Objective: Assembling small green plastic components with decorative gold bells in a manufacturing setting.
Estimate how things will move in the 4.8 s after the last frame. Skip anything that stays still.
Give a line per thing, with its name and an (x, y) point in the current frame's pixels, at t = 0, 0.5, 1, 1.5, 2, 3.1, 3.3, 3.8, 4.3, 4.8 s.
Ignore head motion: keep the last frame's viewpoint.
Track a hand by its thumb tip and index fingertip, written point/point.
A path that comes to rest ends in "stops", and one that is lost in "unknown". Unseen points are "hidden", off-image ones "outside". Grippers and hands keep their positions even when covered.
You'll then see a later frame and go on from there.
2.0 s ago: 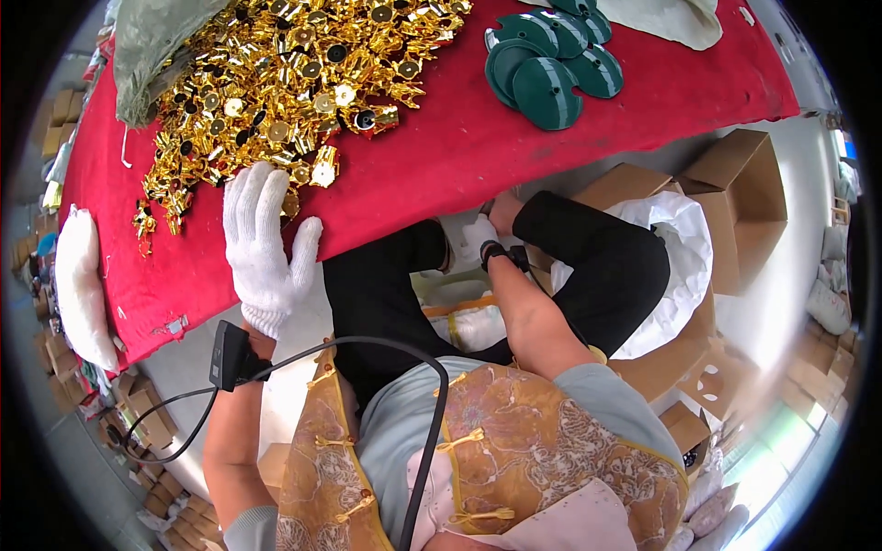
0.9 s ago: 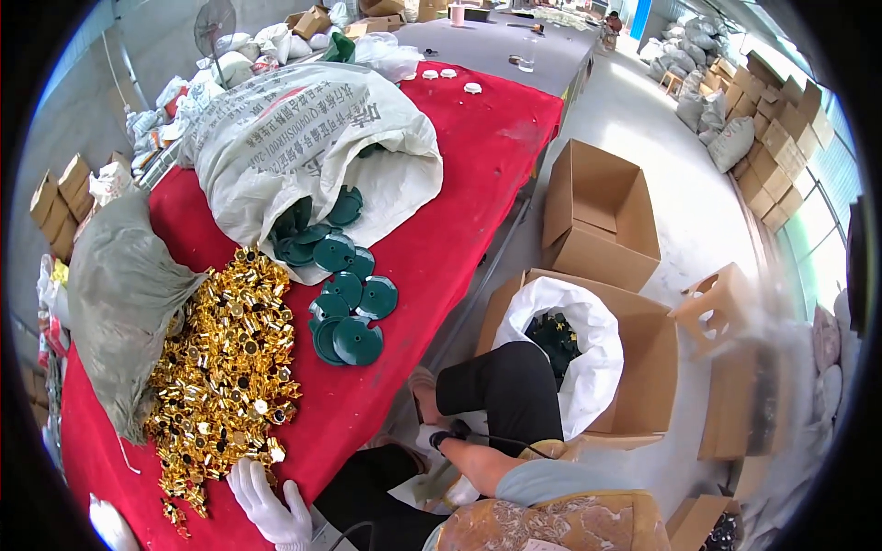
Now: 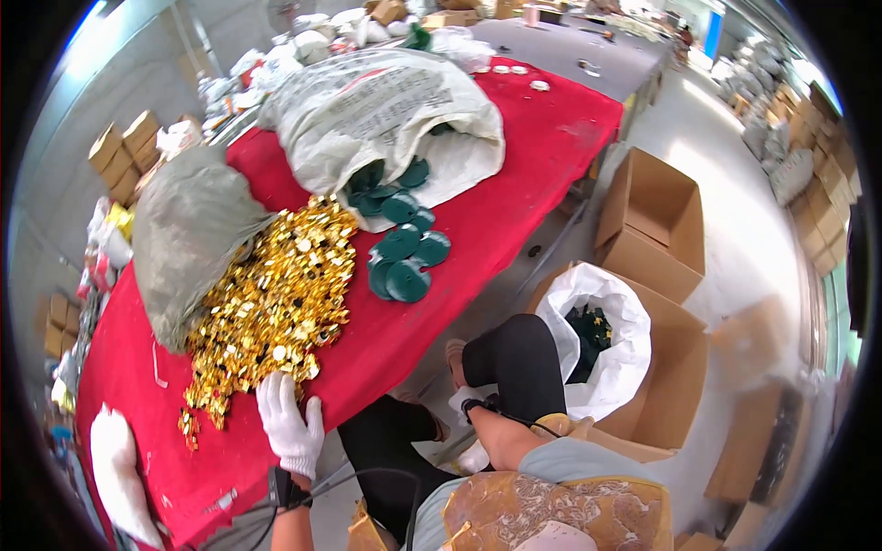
stack of green plastic discs: (400, 280) (400, 280) (387, 273) (399, 265) (391, 272) (380, 327) (381, 327) (387, 330) (388, 331) (382, 318)
left hand: (312, 403)/(288, 378) (297, 399)/(270, 379) (307, 402)/(280, 383) (394, 291)/(370, 262) (401, 280)/(387, 274) (384, 338)/(378, 322) (384, 337)/(377, 322) (390, 341)/(382, 325) (394, 343)/(384, 327) (382, 333)/(372, 314)
right hand: (451, 401)/(456, 403) (416, 408)/(412, 404) (401, 297)/(385, 253) (418, 281)/(408, 245) (405, 283)/(390, 263) (388, 261)/(405, 229) (386, 268)/(395, 230) (373, 278)/(375, 234) (392, 283)/(391, 243) (386, 309)/(366, 285)

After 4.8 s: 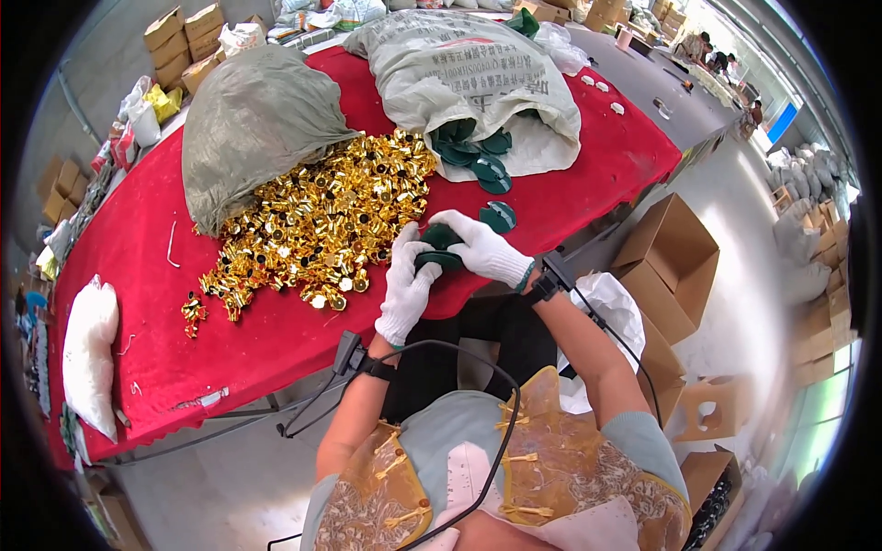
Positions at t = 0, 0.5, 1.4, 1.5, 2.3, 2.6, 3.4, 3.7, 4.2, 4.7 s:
handful of green plastic discs: (489, 172) (489, 172) (486, 174) (485, 174) (494, 181) (495, 185) (484, 190) (439, 230) hidden hidden
left hand: (435, 269)/(432, 250) (444, 265)/(425, 234) (427, 275)/(422, 240) (427, 275)/(422, 240) (430, 277)/(424, 241) (430, 276)/(423, 239) (435, 275)/(427, 238) (436, 283)/(428, 246) (435, 278)/(421, 247) (437, 269)/(409, 231)
right hand: (447, 249)/(436, 223) (451, 263)/(443, 230) (494, 176)/(496, 173) (492, 173)/(495, 169) (488, 173)/(499, 154) (489, 180)/(496, 167) (484, 208)/(490, 170) (446, 245)/(439, 209) (450, 267)/(426, 228) (434, 287)/(435, 223)

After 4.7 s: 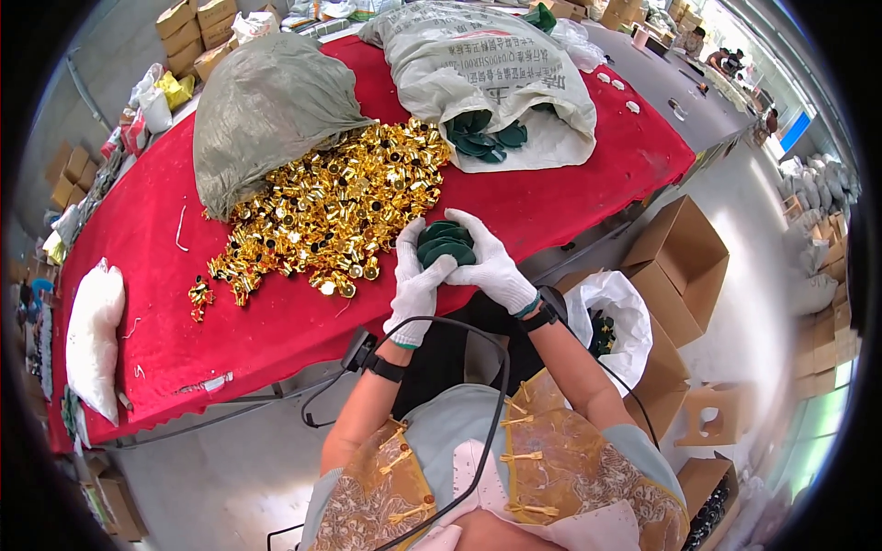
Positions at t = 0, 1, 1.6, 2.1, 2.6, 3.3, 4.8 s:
stack of green plastic discs: (445, 245) (399, 270) (409, 265) (423, 284) (410, 283) (405, 291) (375, 353)
left hand: (449, 259)/(421, 220) (423, 276)/(381, 251) (388, 277)/(388, 249) (443, 324)/(409, 243) (442, 320)/(408, 252) (440, 318)/(409, 262) (393, 371)/(383, 319)
right hand: (445, 277)/(448, 212) (398, 299)/(406, 216) (398, 273)/(403, 233) (408, 277)/(399, 249) (410, 252)/(407, 239) (416, 240)/(397, 236) (390, 387)/(354, 330)

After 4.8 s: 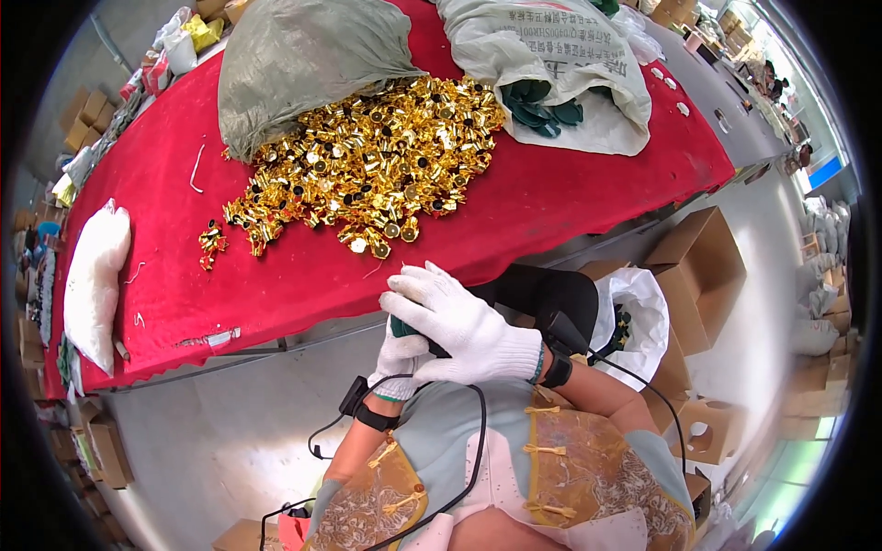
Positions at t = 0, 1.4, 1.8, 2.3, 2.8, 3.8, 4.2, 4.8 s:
stack of green plastic discs: (405, 324) (422, 312) (413, 311) (430, 320) (440, 340) (456, 364) (439, 342) (437, 338)
small gold bell: hidden (469, 210) (475, 252) (478, 320) (481, 340) (490, 365) (473, 350) (472, 347)
left hand: (422, 344)/(414, 285) (432, 335)/(419, 281) (431, 336)/(405, 277) (468, 354)/(425, 287) (473, 373)/(438, 310) (479, 392)/(457, 337) (461, 372)/(432, 318) (461, 367)/(429, 312)
right hand: (419, 363)/(390, 299) (467, 224)/(474, 204) (478, 263)/(466, 245) (477, 330)/(467, 306) (481, 344)/(474, 327) (482, 345)/(486, 370) (469, 363)/(475, 336) (470, 359)/(474, 331)

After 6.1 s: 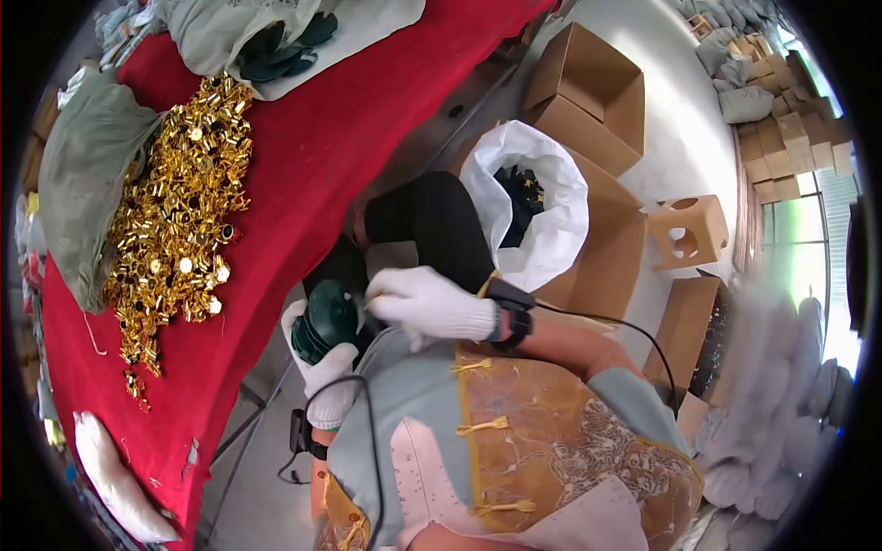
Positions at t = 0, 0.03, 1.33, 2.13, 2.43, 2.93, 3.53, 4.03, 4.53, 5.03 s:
stack of green plastic discs: (325, 322) (327, 316) (304, 344) (290, 337) (290, 339) (302, 341) (304, 343) (305, 348) (350, 364) (320, 353)
small gold bell: (372, 299) (390, 284) hidden hidden hidden hidden hidden hidden hidden hidden
small gold bell: hidden hidden hidden (315, 307) (321, 308) (329, 308) (325, 314) (327, 323) (340, 331) (352, 338)
left hand: (352, 347)/(301, 298) (350, 348)/(303, 297) (316, 363)/(295, 309) (341, 343)/(273, 306) (340, 343)/(274, 307) (351, 342)/(286, 309) (351, 340)/(287, 309) (356, 352)/(291, 312) (374, 370)/(340, 337) (372, 369)/(312, 320)
right hand: (383, 305)/(382, 310) (404, 293)/(403, 292) (252, 214)/(240, 199) (324, 305)/(309, 300) (330, 300)/(319, 292) (336, 302)/(327, 295) (338, 310)/(330, 305) (349, 329)/(316, 291) (350, 329)/(358, 344) (354, 351)/(335, 329)

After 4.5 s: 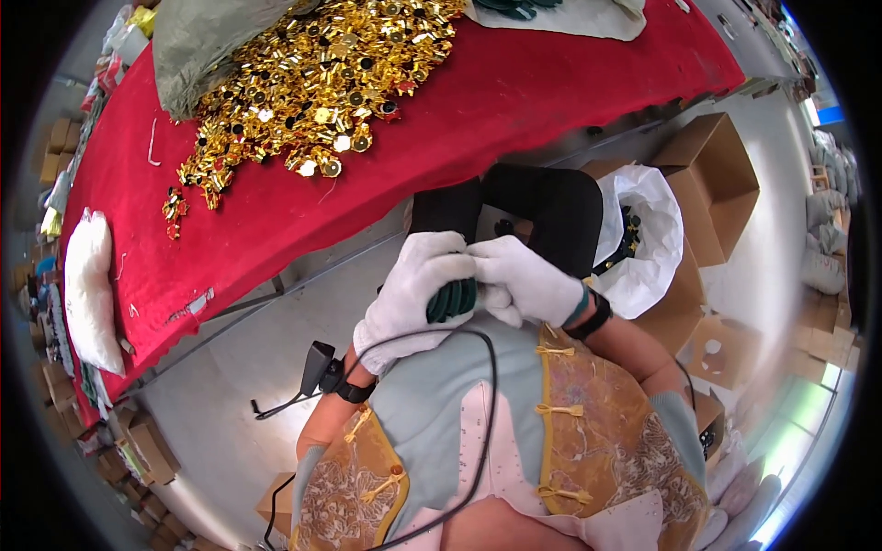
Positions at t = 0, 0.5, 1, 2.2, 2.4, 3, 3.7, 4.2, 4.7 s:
stack of green plastic discs: (451, 295) (426, 270) (422, 258) (437, 269) (437, 280) (421, 249) (456, 241) (470, 247) (409, 234)
small gold bell: (459, 259) (463, 272) (462, 256) (462, 282) (467, 265) (459, 269) (493, 258) hidden hidden
left hand: (463, 312)/(466, 264) (468, 310)/(438, 235) (466, 290)/(437, 225) (454, 303)/(457, 235) (476, 303)/(458, 246) (454, 286)/(421, 206) (474, 269)/(450, 205) (438, 238)/(471, 203) (412, 243)/(407, 192)
right hand: (468, 263)/(462, 281) (455, 285)/(454, 255) (460, 270)/(461, 240) (467, 290)/(464, 268) (461, 277)/(464, 268) (458, 282)/(460, 244) (496, 270)/(498, 257) (630, 239)/(630, 202) (608, 215)/(578, 204)

